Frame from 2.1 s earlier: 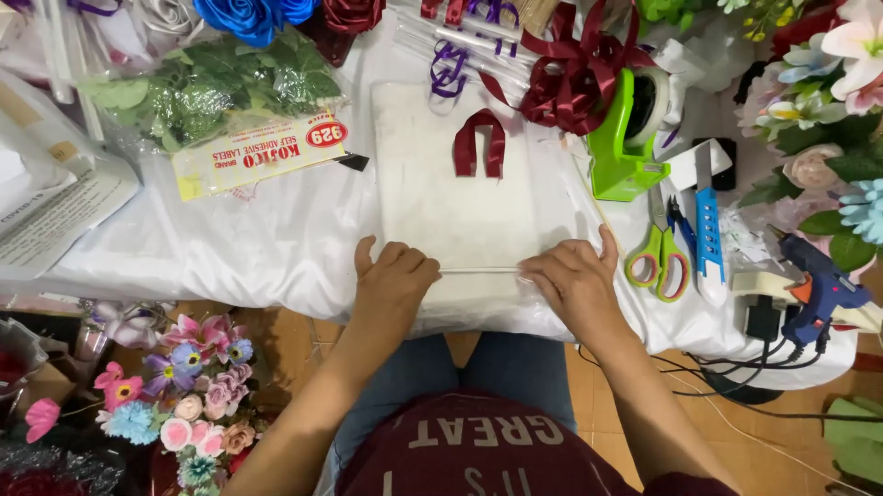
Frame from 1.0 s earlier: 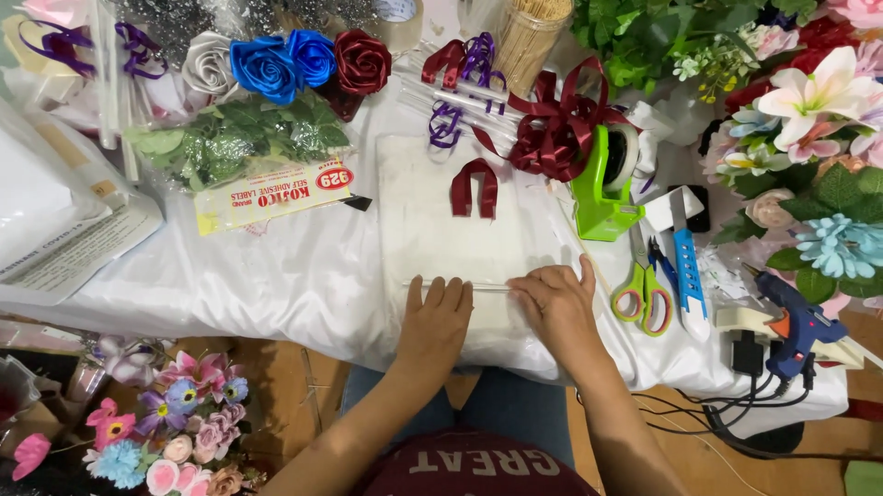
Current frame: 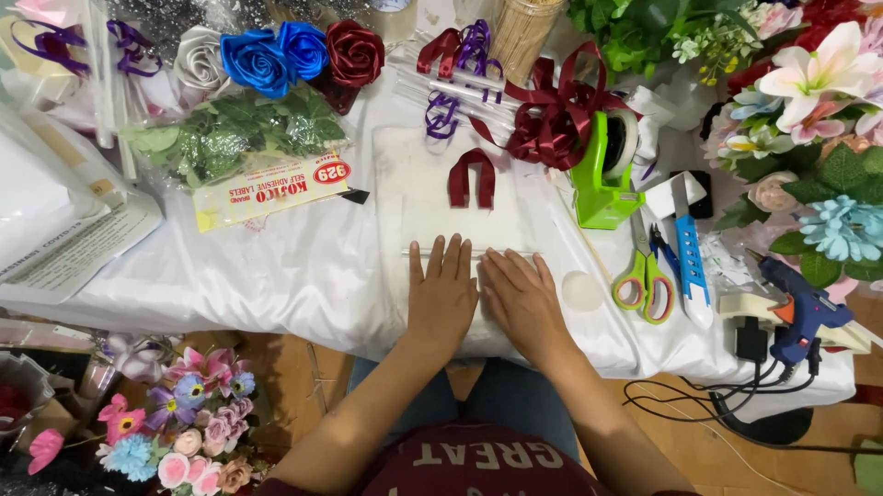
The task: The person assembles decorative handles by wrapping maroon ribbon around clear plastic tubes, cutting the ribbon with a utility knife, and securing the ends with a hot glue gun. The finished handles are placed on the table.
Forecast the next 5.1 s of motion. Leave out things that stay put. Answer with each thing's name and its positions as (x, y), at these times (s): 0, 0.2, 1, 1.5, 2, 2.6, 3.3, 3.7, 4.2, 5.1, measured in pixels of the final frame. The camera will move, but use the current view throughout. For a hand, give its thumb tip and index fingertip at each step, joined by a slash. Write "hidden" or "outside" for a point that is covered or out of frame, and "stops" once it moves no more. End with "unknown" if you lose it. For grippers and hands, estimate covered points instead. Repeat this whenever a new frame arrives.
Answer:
clear plastic sheet rolled into a tube: (472, 255) (472, 249) (472, 227) (472, 223) (475, 251) (478, 254) (496, 257) (506, 302) (539, 307) (558, 276)
short maroon ribbon loop: (472, 175) (472, 175) (472, 175) (472, 175) (475, 212) (477, 216) (495, 218) (535, 327) (551, 343) (579, 292)
left hand: (474, 280)/(466, 245) (477, 284)/(468, 251) (475, 257)/(466, 225) (454, 244)/(463, 214) (451, 257)/(459, 253) (451, 257)/(455, 251) (462, 261)/(470, 254) (442, 286)/(444, 263) (572, 308)/(560, 318) (578, 272)/(565, 278)
right hand: (485, 287)/(484, 259) (485, 277)/(484, 250) (487, 253)/(484, 223) (494, 240)/(488, 224) (499, 256)/(496, 252) (508, 260)/(501, 252) (529, 263)/(534, 252) (585, 299)/(582, 303) (601, 303)/(591, 303) (604, 253)/(606, 228)

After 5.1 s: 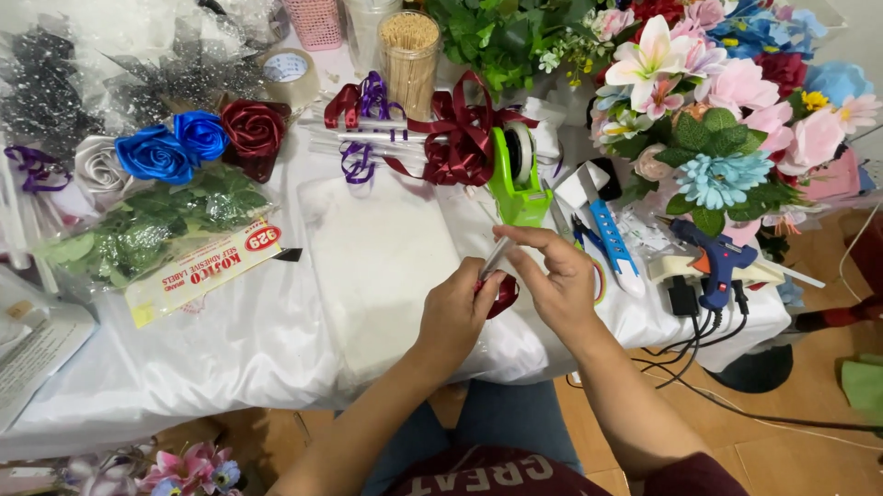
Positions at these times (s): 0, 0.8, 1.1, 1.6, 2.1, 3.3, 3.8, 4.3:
clear plastic sheet rolled into a tube: (477, 282) (479, 250) (491, 247) (494, 241) (487, 235) (486, 281) (489, 280) (493, 291)
short maroon ribbon loop: (498, 292) (500, 272) (514, 266) (519, 260) (515, 254) (517, 281) (518, 283) (521, 295)
left hand: (497, 274)/(490, 282) (499, 235)/(502, 241) (515, 226)/(510, 221) (516, 221)/(511, 209) (503, 212)/(509, 201) (511, 235)/(517, 249) (507, 240)/(510, 256) (516, 246)/(515, 266)
right hand: (507, 251)/(503, 228) (535, 187)/(538, 197) (534, 187)/(537, 195) (541, 193)/(546, 202) (541, 205)/(543, 210) (555, 231)/(497, 217) (547, 236)/(499, 218) (548, 243)/(537, 205)

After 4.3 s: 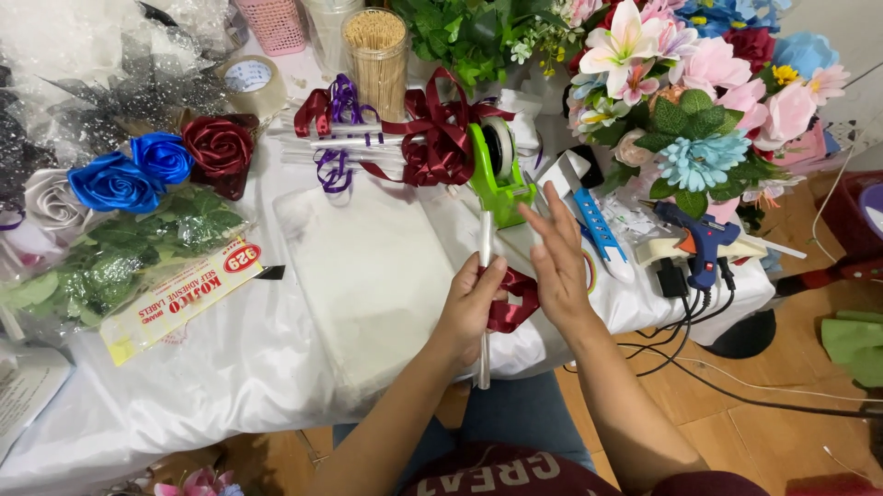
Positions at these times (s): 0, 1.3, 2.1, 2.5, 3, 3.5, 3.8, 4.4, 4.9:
clear plastic sheet rolled into a tube: (484, 298) (431, 271) (434, 238) (425, 256) (412, 263) (434, 242) (421, 240) (386, 238) (390, 236)
short maroon ribbon loop: (513, 300) (460, 256) (448, 210) (436, 230) (426, 231) (447, 222) (432, 226) (372, 243) (382, 246)
left hand: (504, 250)/(504, 269) (419, 236)/(431, 249) (412, 256)/(414, 219) (469, 257)/(466, 257) (458, 261)/(452, 263) (504, 285)/(492, 270) (484, 274)/(483, 266) (431, 274)/(431, 265) (437, 276)/(439, 267)
right hand: (536, 244)/(521, 205) (519, 274)/(521, 224) (505, 269)/(504, 253) (513, 266)/(502, 258) (496, 277)/(496, 267) (513, 267)/(522, 243) (496, 272)/(501, 247) (521, 179)/(525, 185) (517, 180)/(520, 184)

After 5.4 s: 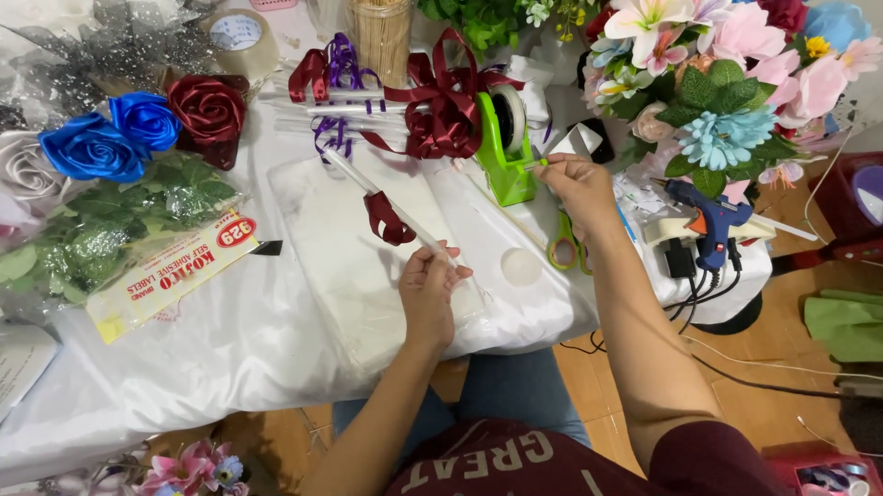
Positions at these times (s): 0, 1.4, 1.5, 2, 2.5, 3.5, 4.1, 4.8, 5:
clear plastic sheet rolled into a tube: (393, 208) (419, 199) (418, 200) (423, 204) (426, 202) (431, 209) (429, 208) (464, 226) (474, 243)
short maroon ribbon loop: (388, 219) (439, 186) (441, 190) (444, 194) (438, 190) (441, 194) (455, 193) (502, 217) (509, 231)
left hand: (444, 256)/(444, 246) (468, 250)/(464, 247) (469, 251)/(463, 246) (470, 254)/(466, 248) (480, 257)/(476, 253) (488, 266)/(485, 262) (491, 269)/(485, 267) (496, 276)/(491, 268) (521, 311)/(499, 266)
right hand: (541, 171)/(547, 181) (485, 271)/(493, 214) (483, 275)/(496, 214) (477, 287)/(498, 221) (541, 255)/(487, 246) (518, 253)/(477, 246) (489, 301)/(471, 262) (482, 284)/(481, 253) (496, 278)/(494, 267)

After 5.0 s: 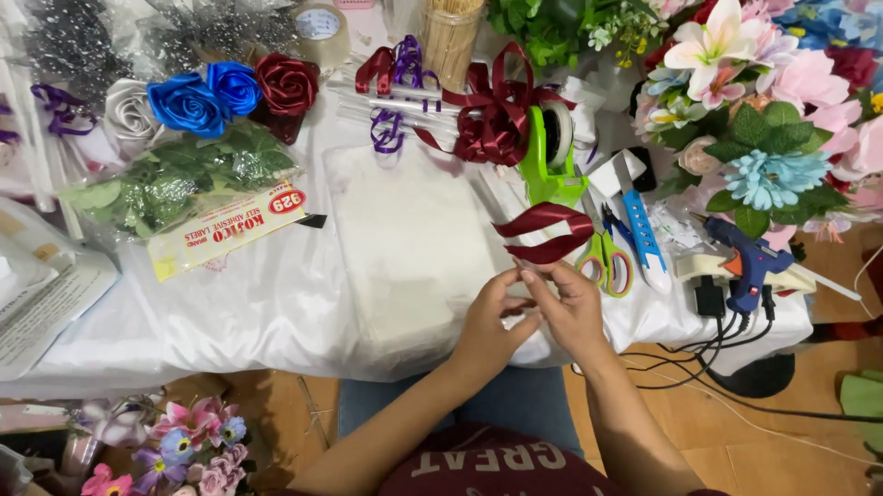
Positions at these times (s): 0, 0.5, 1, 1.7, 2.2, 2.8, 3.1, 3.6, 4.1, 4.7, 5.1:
clear plastic sheet rolled into a tube: (510, 241) (494, 285) (528, 274) (562, 205) (406, 62) (407, 80) stops
short maroon ribbon loop: (546, 233) (516, 271) (535, 247) (572, 181) (405, 34) (399, 61) stops
left hand: (546, 313)/(531, 267) (449, 288)/(444, 261) (477, 284)/(443, 247) (405, 272)/(401, 249) (329, 259)/(336, 250) (352, 282)/(350, 271) (418, 351)/(414, 321) (410, 325)/(413, 323) (418, 323)/(417, 317) (418, 331)/(418, 323) (412, 335)/(415, 326)
right hand: (527, 278)/(525, 267) (542, 306)/(530, 288) (604, 280)/(613, 237) (639, 234)/(641, 222) (462, 65)/(464, 52) (471, 273)/(459, 261) (486, 339)/(473, 311) (498, 307)/(484, 306) (464, 325)/(458, 315) (466, 321)/(464, 312) (476, 320)/(472, 313)

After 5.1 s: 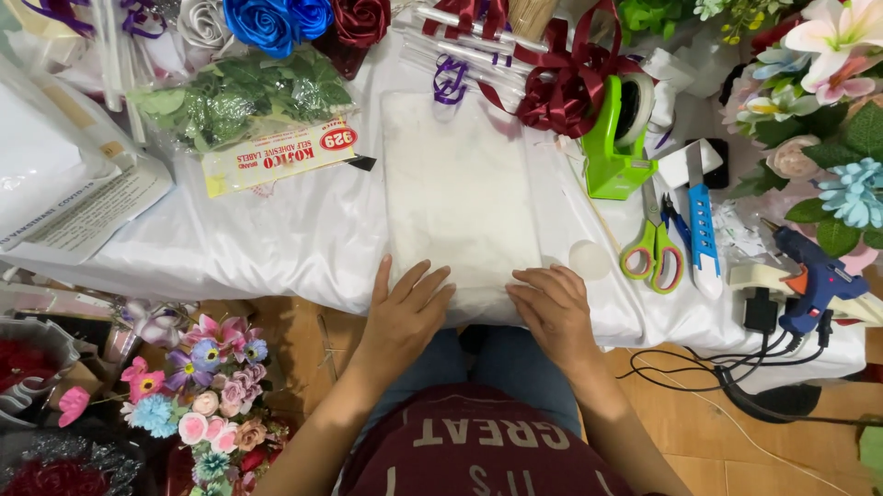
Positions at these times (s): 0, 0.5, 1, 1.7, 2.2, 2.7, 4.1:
flat clear plastic sheet: (459, 207) (460, 221) (466, 244) (547, 303) (475, 244) (466, 246) (466, 246)
left hand: (446, 297)/(451, 290) (440, 318)/(450, 311) (435, 338)/(446, 332) (458, 261)/(426, 232) (439, 186)/(429, 148) (481, 268)/(469, 225) (583, 34)/(596, 32)
right hand: (512, 294)/(510, 287) (531, 310)/(529, 303) (550, 327)/(546, 320) (739, 269)/(785, 242) (536, 158)/(546, 134) (651, 218)/(656, 209) (699, 262)/(725, 238)

